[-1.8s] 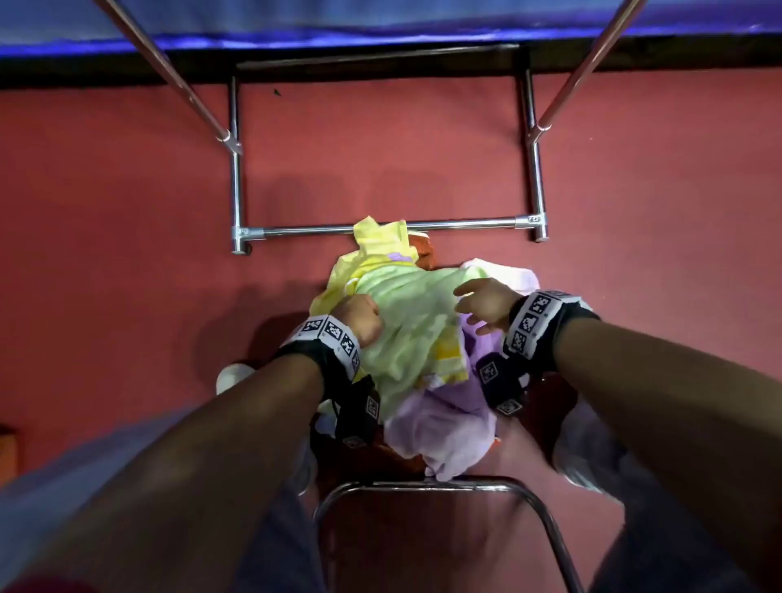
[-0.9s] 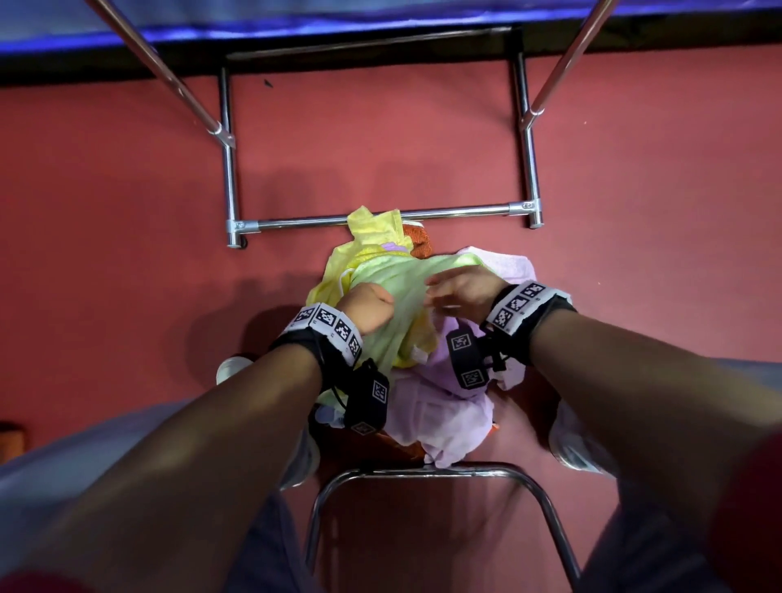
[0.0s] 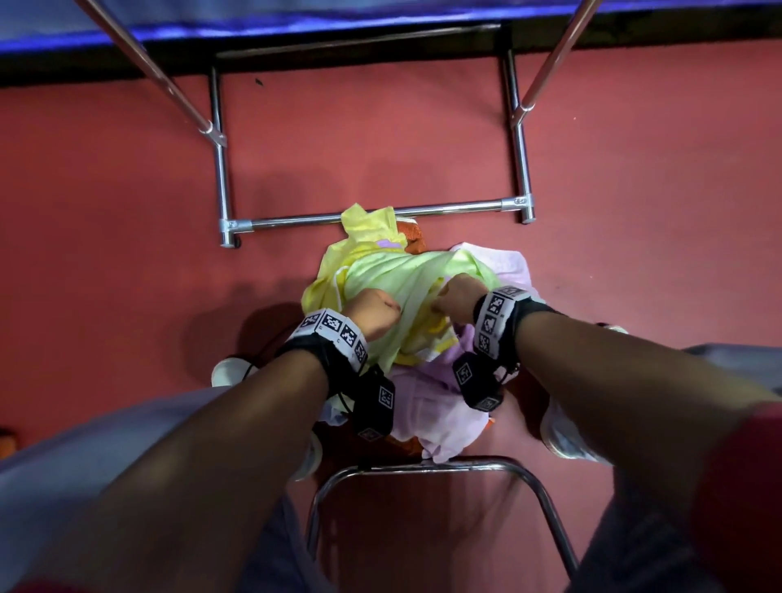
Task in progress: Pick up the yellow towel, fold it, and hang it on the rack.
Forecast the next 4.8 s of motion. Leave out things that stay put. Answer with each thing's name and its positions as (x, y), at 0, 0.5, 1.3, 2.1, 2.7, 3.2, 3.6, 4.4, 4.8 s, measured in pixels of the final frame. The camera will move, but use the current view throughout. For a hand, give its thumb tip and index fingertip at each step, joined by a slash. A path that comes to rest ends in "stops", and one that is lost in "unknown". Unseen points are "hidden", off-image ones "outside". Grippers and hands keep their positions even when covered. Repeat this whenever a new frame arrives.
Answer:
yellow towel: (426, 328) (446, 468) hidden hidden hidden hidden hidden hidden hidden
left hand: (395, 313)/(402, 315) (462, 325)/(443, 275) unknown
right hand: (435, 306)/(444, 312) (444, 216)/(443, 222) unknown

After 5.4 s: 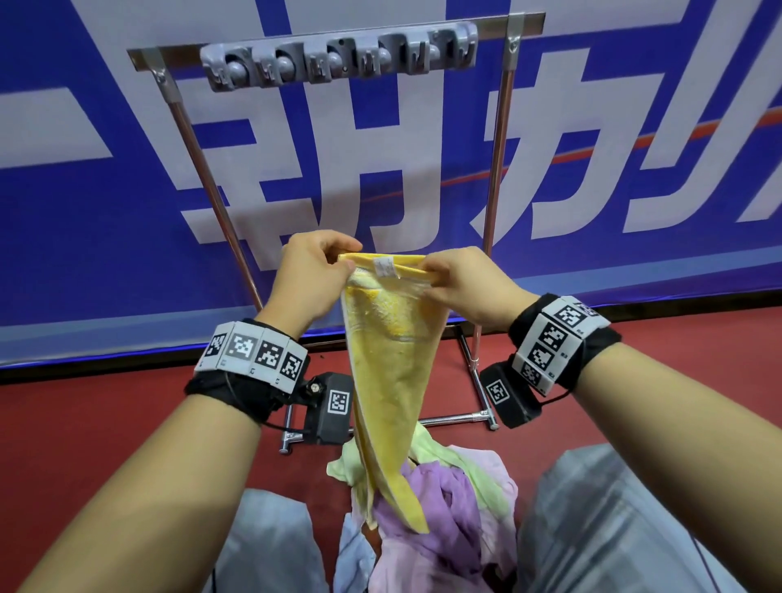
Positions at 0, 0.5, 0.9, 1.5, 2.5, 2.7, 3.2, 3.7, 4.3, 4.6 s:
yellow towel: (391, 379) (384, 340) (386, 341) (413, 326) (373, 357) (374, 368) (414, 365) (403, 350) (384, 364) (395, 365)
left hand: (347, 261)/(361, 244) (333, 213)/(345, 192) (321, 201)/(329, 185) (331, 186)/(338, 172) (335, 204)/(364, 204) (354, 208)/(381, 204) (392, 223)/(396, 204) (387, 227)/(400, 202) (381, 213)/(385, 192) (374, 207)/(381, 187)
right hand: (421, 291)/(430, 290) (422, 255)/(435, 263) (429, 207)/(436, 215) (468, 165)/(468, 165) (413, 231)/(404, 224) (393, 226)/(391, 220) (394, 220)/(395, 213) (392, 223)/(398, 214) (405, 230)/(411, 215) (406, 221)/(415, 208)

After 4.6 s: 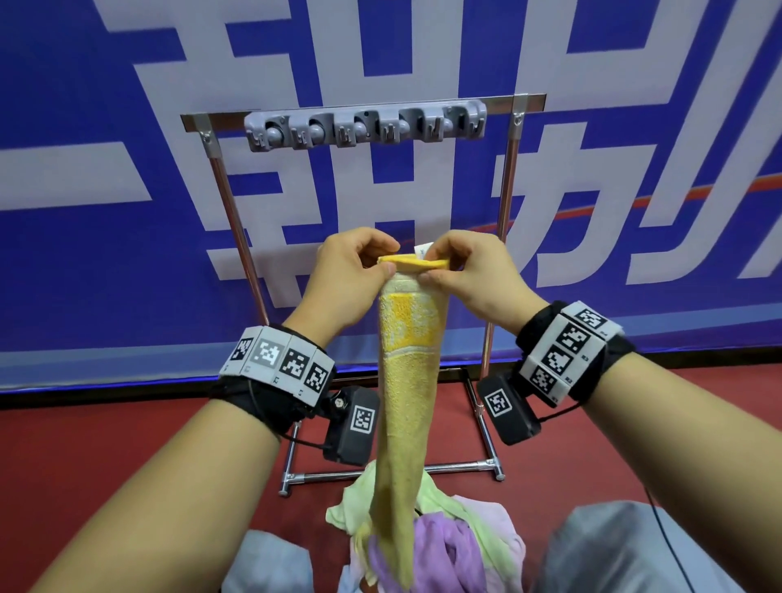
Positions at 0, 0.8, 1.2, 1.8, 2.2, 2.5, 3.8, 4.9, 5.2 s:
yellow towel: (407, 410) (424, 336) (397, 322) (402, 330) (427, 319) (429, 311) (401, 257) (336, 217) (324, 194)
left hand: (392, 262)/(400, 245) (410, 192)/(416, 189) (386, 137)/(392, 125) (290, 155)/(292, 151) (308, 306)/(312, 304) (422, 287)/(413, 276) (339, 233)/(354, 230) (317, 125)/(329, 135) (291, 139)/(308, 137)
right hand: (421, 275)/(429, 264) (418, 329)/(414, 313) (398, 362)/(397, 349) (437, 343)/(435, 347) (457, 296)/(445, 300) (425, 279)/(416, 282) (464, 291)/(447, 266) (361, 176)/(326, 136) (313, 149)/(294, 141)

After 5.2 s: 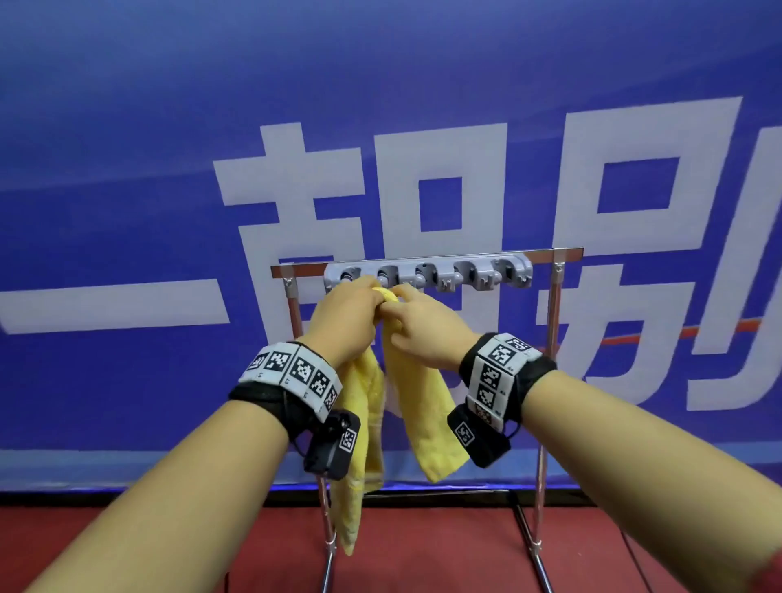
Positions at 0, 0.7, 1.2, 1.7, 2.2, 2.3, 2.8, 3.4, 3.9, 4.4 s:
yellow towel: (401, 361) (365, 338) (351, 326) (351, 325) (348, 328) (347, 330) (349, 326) (349, 325) (344, 334) (344, 334)
left hand: (374, 312)/(388, 309) (303, 304)/(307, 298) (299, 294)/(304, 272) (310, 300)/(316, 291) (313, 303)/(316, 305) (317, 297)/(316, 292) (315, 282)/(319, 280) (311, 305)/(316, 298) (351, 338)/(361, 333) (426, 451)/(435, 440)
right hand: (395, 326)/(378, 316) (358, 299)/(346, 294) (353, 282)/(351, 280) (354, 288)/(355, 287) (348, 295)/(346, 293) (345, 291)/(342, 284) (351, 278)/(347, 280) (355, 300)/(348, 297) (406, 337)/(393, 321) (487, 454)/(473, 432)

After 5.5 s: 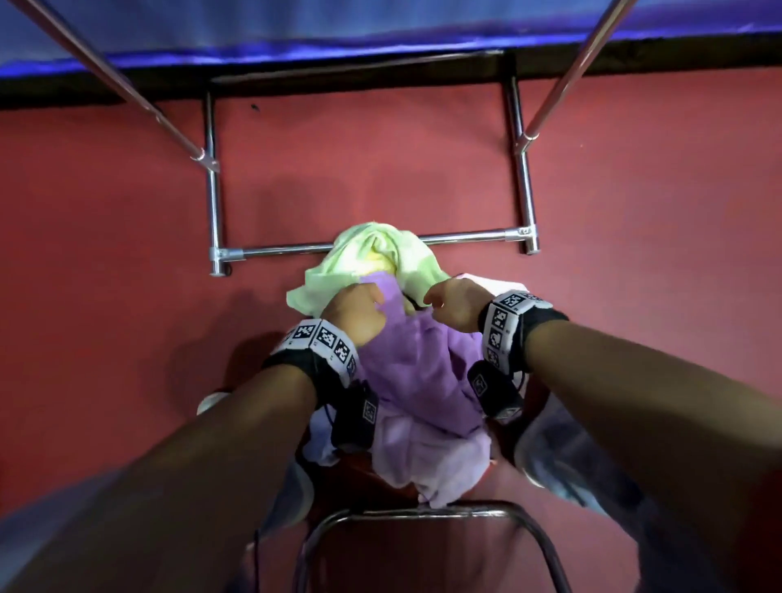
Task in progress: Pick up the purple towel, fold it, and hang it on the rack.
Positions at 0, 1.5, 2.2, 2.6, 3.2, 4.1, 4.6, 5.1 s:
purple towel: (415, 355) outside hidden hidden hidden hidden hidden hidden
left hand: (375, 315)/(383, 303) (388, 327)/(389, 325) unknown
right hand: (434, 313)/(426, 303) (630, 276)/(578, 286) unknown

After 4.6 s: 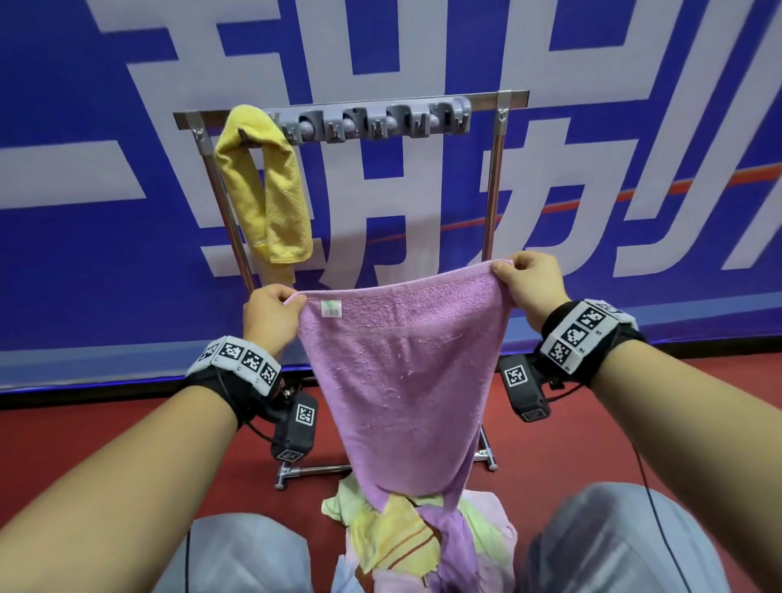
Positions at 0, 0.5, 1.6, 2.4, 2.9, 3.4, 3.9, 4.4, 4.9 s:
purple towel: (404, 379) (400, 395) (402, 393) (398, 396) (379, 389) (382, 379) (370, 381) (392, 349) (395, 338)
left hand: (301, 294)/(306, 301) (339, 301)/(341, 302) (385, 287)/(387, 275) (392, 303)/(394, 281) (368, 286)/(371, 269) (352, 275)/(354, 258) (339, 259)/(343, 241) (339, 254)/(340, 238) (337, 233)/(342, 223)
right hand: (495, 264)/(494, 272) (449, 283)/(442, 284) (381, 286)/(395, 291) (379, 287)/(399, 288) (397, 331)/(399, 309) (431, 300)/(423, 276) (428, 284)/(416, 283) (429, 263)/(433, 258) (437, 224)/(434, 224)

